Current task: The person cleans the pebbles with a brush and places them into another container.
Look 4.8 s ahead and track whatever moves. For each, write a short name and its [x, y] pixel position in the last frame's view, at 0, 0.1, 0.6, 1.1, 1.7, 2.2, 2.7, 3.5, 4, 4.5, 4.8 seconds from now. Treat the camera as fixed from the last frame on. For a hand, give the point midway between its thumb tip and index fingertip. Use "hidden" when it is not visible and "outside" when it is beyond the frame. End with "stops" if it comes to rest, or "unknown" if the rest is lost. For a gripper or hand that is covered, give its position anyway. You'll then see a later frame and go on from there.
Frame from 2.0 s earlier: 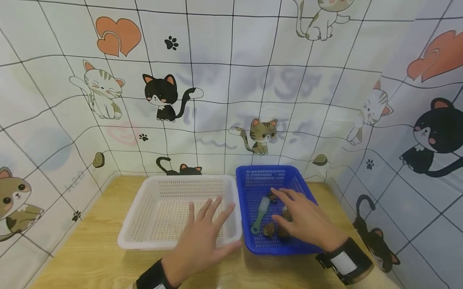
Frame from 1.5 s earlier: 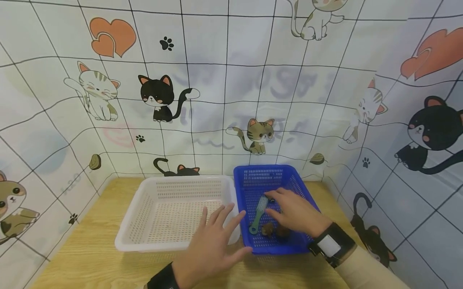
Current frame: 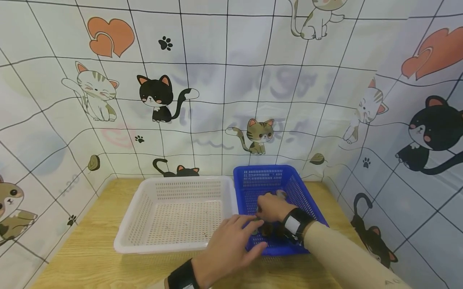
green scrub brush with white bristles: [258, 214] [258, 217] [255, 224] [256, 207] [254, 206] [256, 203] [256, 202] [261, 201] [269, 194] [278, 186] [287, 186]
left hand: [267, 233] [267, 231] [264, 223] [262, 214] [259, 209] [258, 206] [257, 202] [260, 198] [261, 194] [263, 193] [267, 196]
right hand: [261, 216] [262, 216] [261, 216] [258, 215] [259, 216] [259, 216] [261, 216] [265, 209] [273, 200] [284, 192] [293, 191]

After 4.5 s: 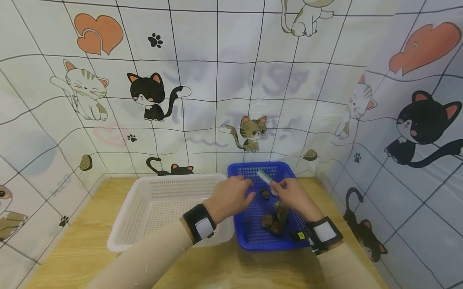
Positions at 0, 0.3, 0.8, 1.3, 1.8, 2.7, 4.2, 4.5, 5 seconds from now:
green scrub brush with white bristles: [271, 182] [279, 182] [287, 182] [289, 182] stops
left hand: [257, 190] [260, 192] [270, 199] [272, 210] [271, 219] [282, 221] unknown
right hand: [277, 188] [285, 187] [293, 187] [295, 187] stops

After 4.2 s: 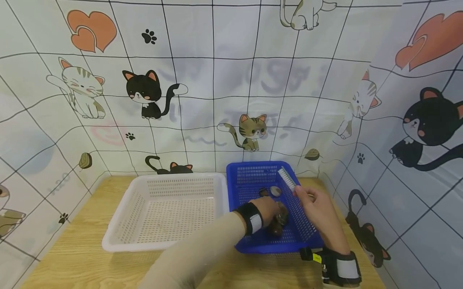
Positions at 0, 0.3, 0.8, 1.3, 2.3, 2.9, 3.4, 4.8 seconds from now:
green scrub brush with white bristles: [292, 185] [292, 184] [290, 185] [282, 188] [263, 200] [259, 202] [259, 199] [257, 196]
yellowish-brown pebble: hidden hidden hidden [252, 197] [243, 200] [242, 203] [242, 200] [240, 195]
right hand: [298, 190] [298, 189] [296, 189] [287, 194] [268, 207] [263, 207] [263, 206] [261, 203]

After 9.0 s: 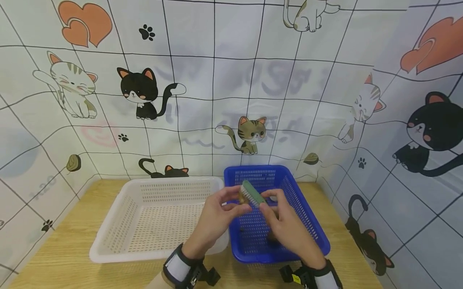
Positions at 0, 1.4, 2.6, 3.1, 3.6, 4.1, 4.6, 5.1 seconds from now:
yellowish-brown pebble: [242, 197] [241, 198] [242, 198] [243, 199] [249, 201] [250, 204] [246, 200] [243, 199]
left hand: [249, 195] [250, 197] [249, 197] [250, 198] [257, 201] [258, 202] [254, 198] [252, 198]

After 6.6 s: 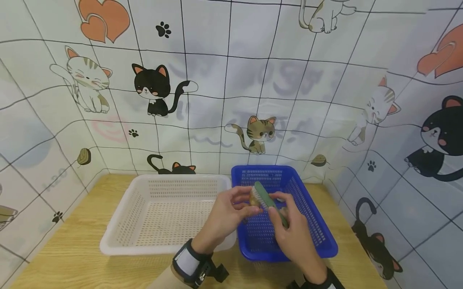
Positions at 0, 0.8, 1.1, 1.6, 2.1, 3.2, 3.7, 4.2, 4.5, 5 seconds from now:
left hand: [261, 198] [259, 197] [259, 197] [259, 196] [260, 193] [259, 193] [258, 192] [256, 193] stops

